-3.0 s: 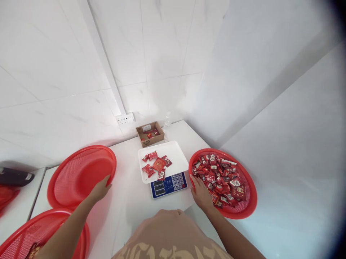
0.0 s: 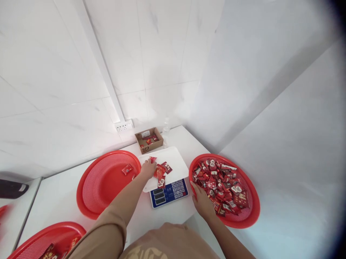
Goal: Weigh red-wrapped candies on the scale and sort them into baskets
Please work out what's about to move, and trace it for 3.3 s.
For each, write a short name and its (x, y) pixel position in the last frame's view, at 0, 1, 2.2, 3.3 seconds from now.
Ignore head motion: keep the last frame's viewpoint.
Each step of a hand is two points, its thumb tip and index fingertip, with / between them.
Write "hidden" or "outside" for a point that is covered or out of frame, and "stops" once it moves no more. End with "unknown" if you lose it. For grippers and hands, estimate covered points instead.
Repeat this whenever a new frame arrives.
red wrapped candy: (153, 160) (158, 211) (132, 191) (132, 191)
red and white candy: (161, 182) (161, 182) (139, 186) (124, 181)
left hand: (156, 166)/(156, 164) (161, 200)/(158, 204) (139, 177)/(139, 179) (158, 177)/(162, 171)
right hand: (195, 194)/(191, 182) (160, 196)/(163, 202) (165, 182)/(162, 180) (168, 177)/(165, 173)

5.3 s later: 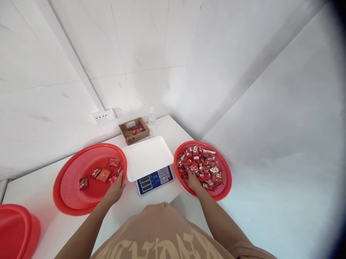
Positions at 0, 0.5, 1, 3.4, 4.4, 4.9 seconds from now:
red plastic basket: (90, 178) (74, 182) stops
left hand: (128, 182)/(124, 174) (108, 185)/(104, 174) (155, 176)/(155, 168) (158, 163)/(159, 163) (134, 173)/(135, 171) (139, 175)/(139, 170)
right hand: (184, 179)/(185, 170) (184, 166)/(187, 166) (181, 170)/(181, 165) unknown

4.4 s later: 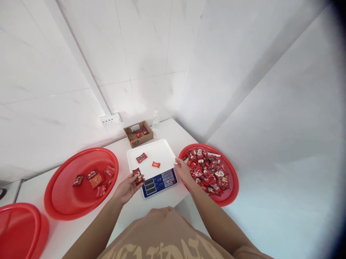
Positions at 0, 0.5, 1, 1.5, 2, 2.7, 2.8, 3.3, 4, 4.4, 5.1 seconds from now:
dark red candy packets: (137, 175) (141, 175) (145, 180) (156, 176) (140, 178) (147, 183) (147, 183) (141, 184) (142, 184) (143, 185) (139, 188)
red candy with white text: hidden hidden (196, 169) (161, 166) (150, 169) stops
small red wrapped candy: hidden hidden hidden hidden hidden (163, 160) (160, 159) (154, 156) stops
red candy with white emblem: hidden hidden hidden hidden hidden hidden hidden hidden hidden (191, 168) (161, 159)
left hand: (138, 176)/(139, 173) (143, 177)/(144, 172) (147, 177)/(148, 173) (163, 168)/(161, 167) (144, 173)/(142, 173) (150, 175)/(150, 175) (150, 175)/(150, 175) (144, 181)/(145, 180) (145, 179)/(146, 178) (145, 180)/(146, 179) (142, 183)/(143, 182)

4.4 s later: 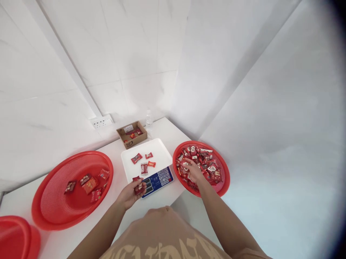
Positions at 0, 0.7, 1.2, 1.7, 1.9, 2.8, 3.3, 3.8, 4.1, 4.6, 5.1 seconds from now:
dark red candy packets: (139, 186) (135, 189) (136, 188) (136, 186) (141, 184) (139, 186) (145, 186) (157, 183) (148, 183) (146, 184) (145, 184)
red candy with white text: (144, 168) (144, 168) (143, 169) (178, 163) hidden hidden hidden hidden hidden hidden hidden
red candy with white emblem: (185, 165) (156, 158) stops
red-orange printed packet: hidden hidden hidden hidden (183, 170) (155, 162) (141, 170) stops
left hand: (141, 180)/(142, 180) (138, 183)/(139, 182) (138, 183)/(140, 183) (140, 181)/(140, 180) (144, 179)/(144, 178) (142, 181)/(142, 178) (150, 185)/(149, 185) (160, 185)/(157, 186) (153, 180)/(152, 183) (149, 180)/(149, 182) (148, 180)/(147, 182)
right hand: (183, 165)/(184, 159) (153, 167)/(151, 162) (142, 179)/(142, 175) (181, 165)/(178, 161) (191, 174)/(187, 169) (157, 167)/(157, 158) (146, 179)/(146, 182) (161, 176)/(161, 180) (195, 179)/(195, 179) (190, 177)/(190, 176) unknown

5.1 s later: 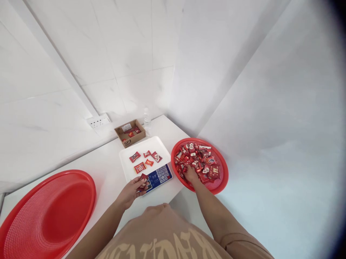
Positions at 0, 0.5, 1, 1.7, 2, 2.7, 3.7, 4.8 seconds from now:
dark red candy packets: (143, 183) (142, 184) (138, 185) (136, 184) (136, 184) (135, 185) (129, 183) hidden
left hand: (146, 179)/(145, 180) (145, 179)/(145, 180) (143, 181)/(142, 182) (141, 180)/(141, 181) (142, 183)/(141, 182) (141, 184)/(140, 184) (133, 181)/(133, 181) (142, 166)/(135, 156)

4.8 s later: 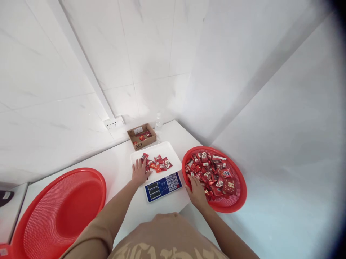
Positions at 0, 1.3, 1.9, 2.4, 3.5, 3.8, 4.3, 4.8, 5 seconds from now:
red plastic basket: (58, 216) (58, 216) (58, 216) (58, 216) (58, 216) (58, 216) (60, 220) (83, 204) (93, 199)
red candy with dark label: (145, 157) (145, 157) (145, 157) (146, 158) (175, 163) (176, 171) (167, 166) stops
left hand: (152, 171)/(146, 159) (150, 193)/(149, 182) (144, 196)/(142, 184) (143, 196)/(141, 184) (151, 184)/(150, 173) (148, 183)/(146, 172) (110, 196)/(105, 187) (123, 190)/(121, 179) (133, 183)/(130, 173)
right hand: (187, 184)/(188, 176) (164, 169)/(161, 161) (192, 173)/(188, 165) (151, 161)/(149, 154) (178, 163)/(177, 161) (178, 171)/(177, 170) (170, 172)/(169, 166) (181, 172)/(178, 169) (183, 177)/(183, 170)

